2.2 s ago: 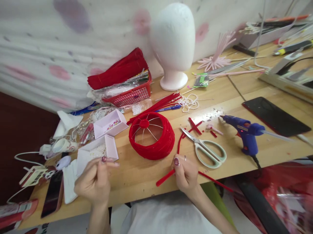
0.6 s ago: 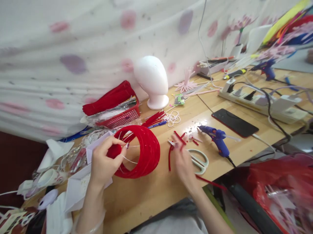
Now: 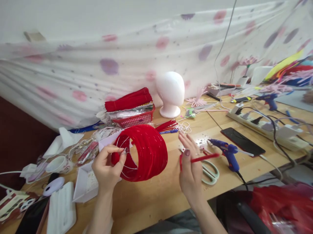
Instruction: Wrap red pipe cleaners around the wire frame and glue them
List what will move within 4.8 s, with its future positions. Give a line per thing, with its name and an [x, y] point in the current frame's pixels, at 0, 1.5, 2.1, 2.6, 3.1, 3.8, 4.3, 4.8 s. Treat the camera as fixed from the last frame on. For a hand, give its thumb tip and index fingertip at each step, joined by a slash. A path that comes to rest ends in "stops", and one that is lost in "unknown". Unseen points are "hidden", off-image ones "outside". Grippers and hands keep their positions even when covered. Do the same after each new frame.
red pipe-cleaner-wrapped wire dome: [141, 153] [148, 165] [151, 165] [152, 165] [152, 164] [154, 164] [154, 162] [155, 161]
long red pipe cleaner: [198, 159] [175, 142] [176, 144] [175, 143] [174, 142] [177, 142] [180, 142] [182, 142]
left hand: [123, 150]/[122, 151] [129, 162]/[126, 167] [132, 162]/[129, 167] [132, 162]/[129, 166] [132, 161]/[131, 165] [134, 160]/[133, 164] [136, 159]/[135, 164] [137, 159]/[136, 162]
right hand: [180, 154]/[175, 135] [159, 151]/[157, 155] [160, 154]/[159, 157] unknown

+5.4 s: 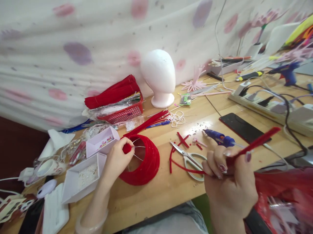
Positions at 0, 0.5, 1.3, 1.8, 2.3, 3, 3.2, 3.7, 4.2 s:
red pipe-cleaner-wrapped wire dome: [139, 159] [143, 156] [139, 157] [139, 157] [139, 157] [144, 154] [148, 148] [149, 145] [149, 145]
long red pipe cleaner: [225, 164] [246, 182] [141, 210] [107, 201] [112, 200] [131, 202] [131, 200] [142, 211] [147, 213]
left hand: [131, 149]/[132, 149] [140, 149]/[141, 136] [120, 203]/[135, 200] [66, 196]/[73, 211] [95, 175]/[99, 192] [119, 165]/[124, 183] [119, 161]/[124, 178] [128, 168]/[133, 179] [132, 172]/[137, 182]
right hand: [241, 148]/[225, 157] [253, 162]/[244, 157] [139, 202]/[134, 205] [165, 183]/[157, 185] [174, 170]/[168, 158] [143, 162]/[142, 163] [147, 154]/[148, 156] [171, 153]/[170, 165] [235, 164]/[269, 157]

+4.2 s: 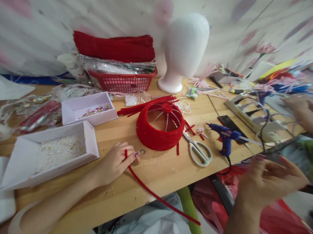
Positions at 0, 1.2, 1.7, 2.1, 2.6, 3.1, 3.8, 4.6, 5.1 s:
long red pipe cleaner: [156, 196] [149, 187] [149, 189] [150, 190] [151, 191] [150, 192] [150, 192] [146, 184] [146, 180]
blue hot glue gun: [225, 135] [214, 148] [205, 144] [204, 143] [204, 143] [205, 142] [201, 140] [219, 129] [221, 130]
left hand: [138, 152]/[138, 163] [147, 156]/[159, 146] [148, 157]/[159, 151] [149, 163]/[148, 171] [150, 163]/[145, 172] [151, 164]/[148, 171] [152, 166]/[147, 173] [151, 155]/[159, 153] [151, 154]/[154, 160]
right hand: [248, 154]/[270, 151] [196, 151]/[204, 153] [189, 144]/[201, 152] [188, 143]/[202, 152] [188, 144]/[203, 153] [188, 144]/[197, 148] [186, 142]/[194, 146] [210, 127]/[205, 136] [215, 125]/[211, 132]

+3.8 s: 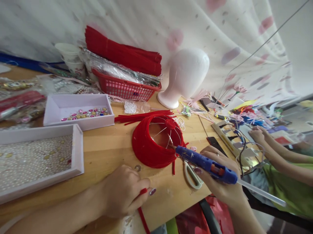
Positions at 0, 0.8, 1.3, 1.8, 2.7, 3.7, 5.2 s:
long red pipe cleaner: [145, 224] [140, 212] [140, 207] [173, 201] [164, 193] [158, 176] [158, 176]
blue hot glue gun: [208, 165] [215, 152] stops
left hand: [150, 189]/[140, 197] [148, 174]/[156, 171] [149, 174]/[149, 180] [165, 191]/[156, 194] [165, 193]/[160, 192] [159, 174]/[158, 171] [157, 178]/[161, 171]
right hand: [191, 165]/[198, 169] [208, 149]/[200, 156] [208, 146]/[202, 151] [160, 202]/[158, 182] [164, 195]/[161, 200] [160, 181]/[156, 175] [161, 181]/[160, 176]

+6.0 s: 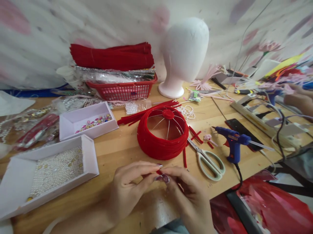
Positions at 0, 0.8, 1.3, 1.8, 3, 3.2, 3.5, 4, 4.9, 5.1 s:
long red pipe cleaner: [160, 173] [164, 179] [165, 176] [171, 144] [169, 141] [170, 143] [169, 142] [166, 142] [168, 145] [168, 145]
left hand: [157, 172]/[162, 173] [162, 177]/[165, 176] [161, 177]/[161, 177] [156, 169]/[161, 143] [159, 146]/[161, 143] [159, 145]/[161, 144] [159, 143]/[161, 142] [157, 143]/[161, 142] [162, 149]/[165, 146] [162, 149]/[166, 145]
right hand: [165, 177]/[161, 172] [167, 178]/[171, 175] [175, 174]/[171, 179] [186, 147]/[180, 146] [182, 143]/[180, 148] [182, 143]/[180, 147] [185, 143]/[174, 141] [188, 145]/[170, 142] [189, 146]/[171, 145] [189, 145]/[171, 145]

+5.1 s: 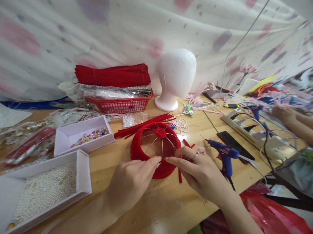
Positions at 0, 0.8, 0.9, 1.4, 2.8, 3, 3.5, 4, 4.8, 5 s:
long red pipe cleaner: [163, 160] [162, 160] [163, 159] [163, 159] [164, 158] [163, 159] [164, 158] [168, 155] [159, 171] [158, 173]
left hand: [156, 164]/[161, 160] [158, 163]/[159, 159] [159, 162]/[160, 159] [159, 162]/[162, 162] [161, 159]/[162, 163] [161, 159]/[162, 163] [161, 160]/[163, 163] [157, 160]/[160, 159] [144, 170]/[148, 166] [145, 177]/[141, 189]
right hand: [182, 160]/[166, 159] [185, 160]/[165, 159] [184, 161]/[165, 160] [183, 160]/[166, 160] [184, 158]/[165, 159] [184, 158]/[165, 159] [186, 157]/[165, 158] [180, 152]/[177, 147] [173, 169]/[169, 170] [171, 169]/[168, 171]

